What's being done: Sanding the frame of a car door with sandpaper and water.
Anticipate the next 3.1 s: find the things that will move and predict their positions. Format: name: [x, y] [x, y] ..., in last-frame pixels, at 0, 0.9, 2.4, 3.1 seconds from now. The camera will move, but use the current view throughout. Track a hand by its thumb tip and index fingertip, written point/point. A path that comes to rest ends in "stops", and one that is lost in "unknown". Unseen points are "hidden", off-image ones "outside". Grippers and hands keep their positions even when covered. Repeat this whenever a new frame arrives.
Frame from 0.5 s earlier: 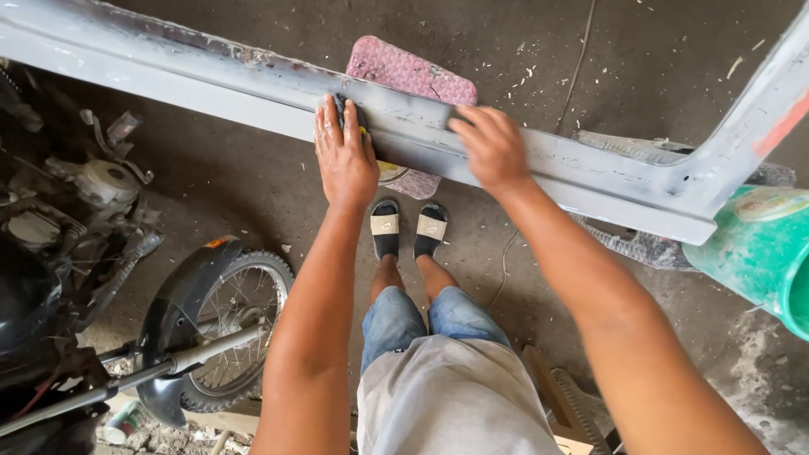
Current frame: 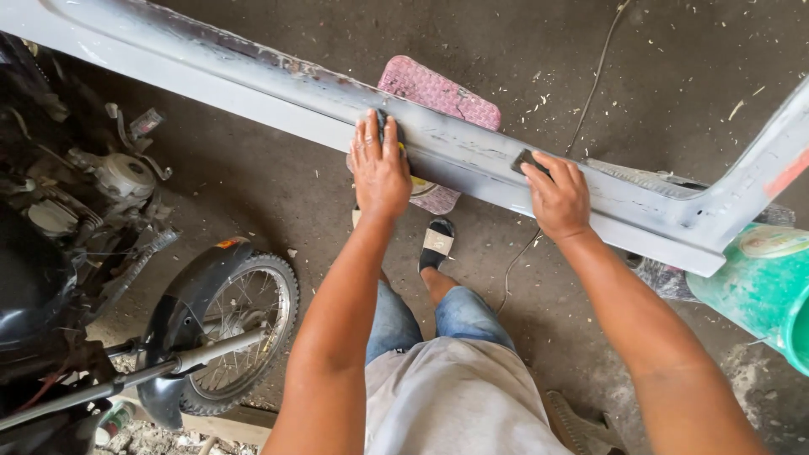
dark piece of sandpaper: [526, 162] [364, 113] [346, 105] [322, 109]
yellow and dark gray rag: [391, 131] [285, 102] [282, 105] [299, 118]
left hand: [399, 151]/[387, 118] [296, 124]/[282, 85] [299, 131]/[281, 93] [295, 140]/[289, 118]
right hand: [530, 180]/[524, 167] [375, 127]/[359, 120] [357, 124]/[345, 107] [327, 124]/[333, 111]

